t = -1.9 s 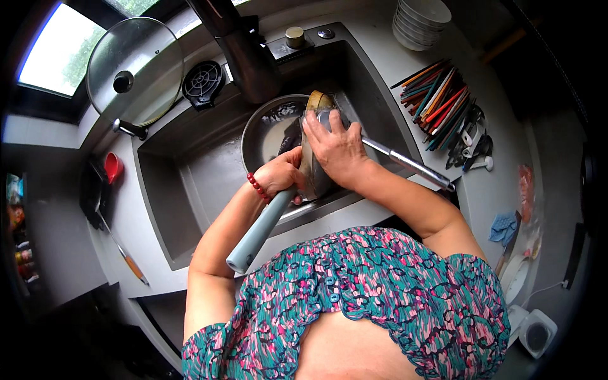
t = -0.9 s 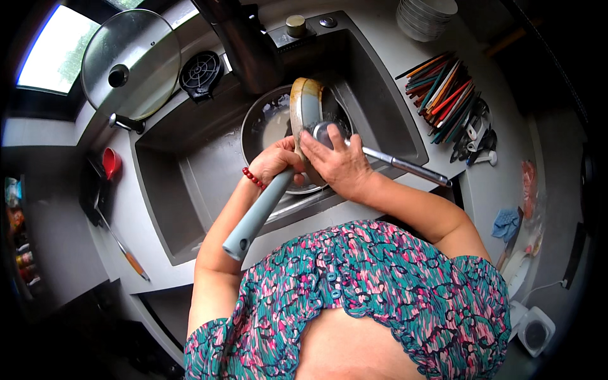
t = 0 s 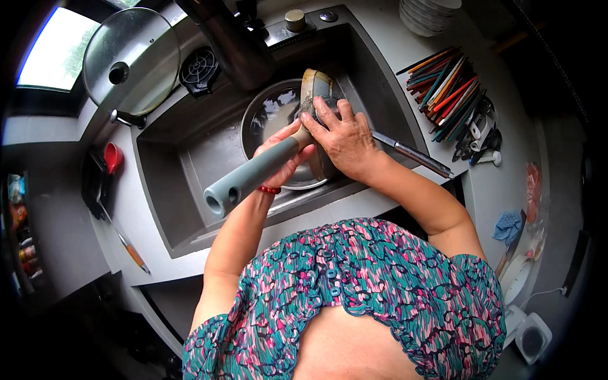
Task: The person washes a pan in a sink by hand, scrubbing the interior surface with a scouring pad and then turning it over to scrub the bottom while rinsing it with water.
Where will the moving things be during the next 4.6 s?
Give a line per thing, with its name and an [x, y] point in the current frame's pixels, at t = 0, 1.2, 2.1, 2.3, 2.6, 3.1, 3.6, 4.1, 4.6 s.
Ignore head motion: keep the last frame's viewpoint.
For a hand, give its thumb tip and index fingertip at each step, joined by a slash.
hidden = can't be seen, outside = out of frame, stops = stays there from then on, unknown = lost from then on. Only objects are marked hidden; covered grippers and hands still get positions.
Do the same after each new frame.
steel wool scrubber with long metal handle: [378, 137] [375, 119] [381, 123] [382, 118] [381, 141] [377, 121] [388, 107] [382, 137] [385, 126]
left hand: [290, 137]/[300, 118] [320, 141]/[313, 122] [325, 154]/[321, 130] [327, 155]/[324, 140] [323, 158]/[321, 145] [323, 163]/[321, 148] [296, 153]/[314, 130] [316, 167]/[314, 164] [302, 184]/[309, 176]
right hand: [323, 134]/[308, 116] [313, 126]/[299, 109] [323, 136]/[302, 113] [321, 123]/[308, 102] [322, 147]/[303, 124] [322, 124]/[301, 107] [326, 104]/[312, 86] [323, 131]/[309, 109] [323, 116]/[315, 98]

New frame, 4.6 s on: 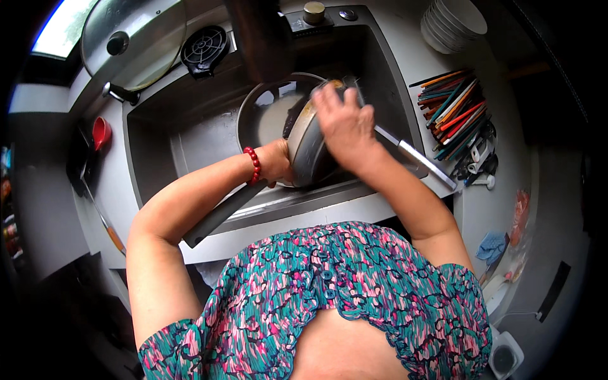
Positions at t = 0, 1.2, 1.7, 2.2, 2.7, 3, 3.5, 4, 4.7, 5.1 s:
steel wool scrubber with long metal handle: [388, 136] [371, 153] [379, 150] [382, 145] [388, 130] [368, 161] [369, 160] [382, 149] [374, 165] [373, 164]
left hand: [296, 182]/[303, 175] [304, 157]/[292, 142] [308, 160]/[294, 146] [310, 156]/[295, 142] [309, 155]/[294, 142] [307, 154]/[293, 141] [307, 155]/[292, 144] [309, 161]/[292, 148] stops
right hand: [327, 116]/[322, 97] [320, 134]/[306, 113] [329, 128]/[316, 106] [328, 123]/[316, 101] [330, 111]/[318, 90] [311, 141]/[299, 120] [317, 138]/[302, 118] [327, 123]/[314, 102] [324, 139]/[310, 120] [321, 142]/[306, 124]

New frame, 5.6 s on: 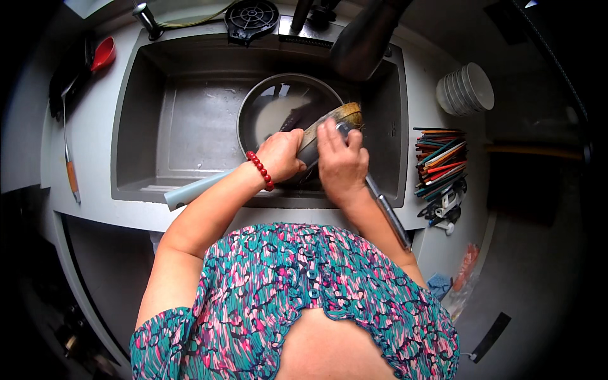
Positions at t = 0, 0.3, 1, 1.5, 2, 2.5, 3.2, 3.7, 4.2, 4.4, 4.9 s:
frying pan with pale blue handle: [318, 142] [319, 143] [318, 142] [321, 141] [319, 142] [314, 138] [310, 136] [306, 135] [308, 134] stops
steel wool scrubber with long metal handle: [371, 182] [378, 178] [376, 171] [386, 159] [382, 168] [374, 179] [368, 180] [370, 166] [374, 149] [352, 181] [375, 157]
left hand: [302, 165]/[292, 148] [302, 166]/[293, 149] [301, 166]/[292, 148] [301, 163]/[293, 145] [295, 169]/[289, 149] [290, 167]/[289, 146] [284, 164]/[276, 146] [281, 161]/[273, 142] [286, 161]/[272, 143] [282, 161]/[272, 142] [287, 170]/[282, 148]
right hand: [333, 149]/[326, 125] [341, 140]/[337, 118] [335, 135]/[331, 114] [345, 121]/[341, 105] [352, 126]/[349, 108] [341, 135]/[345, 112] [340, 139]/[345, 117] [338, 125]/[342, 103] [336, 114]/[336, 94] [306, 147]/[302, 122] [345, 126]/[359, 109]

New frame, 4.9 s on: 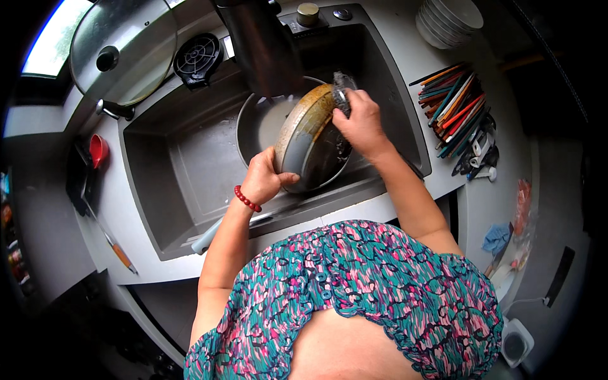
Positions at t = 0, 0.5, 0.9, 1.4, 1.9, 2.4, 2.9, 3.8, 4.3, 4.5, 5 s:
frying pan with pale blue handle: [310, 138] [306, 137] [306, 136] [302, 139] [296, 143] [289, 141] [257, 153] [258, 158] [267, 152] [274, 154] [278, 153]
steel wool scrubber with long metal handle: [378, 133] [371, 128] [370, 133] [366, 143] [351, 127] [366, 129] [328, 120] [324, 107] [335, 106] [342, 125] [346, 130]
left hand: [299, 178]/[287, 159] [300, 169]/[280, 155] [298, 168]/[279, 155] [290, 170]/[274, 156] [285, 165]/[271, 150] [273, 163]/[263, 148] [239, 171]/[230, 159] [257, 180]/[242, 168] [270, 174]/[249, 167] [276, 178]/[254, 171] [281, 178]/[257, 173]
right hand: [334, 114]/[341, 90] [319, 114]/[321, 103] [317, 117]/[321, 101] [309, 128]/[313, 113] [319, 106]/[322, 99] [338, 105]/[339, 104] [311, 104]/[312, 99] [272, 123]/[254, 103] [283, 120]/[269, 103] [286, 145]/[258, 126] [291, 144]/[265, 121]

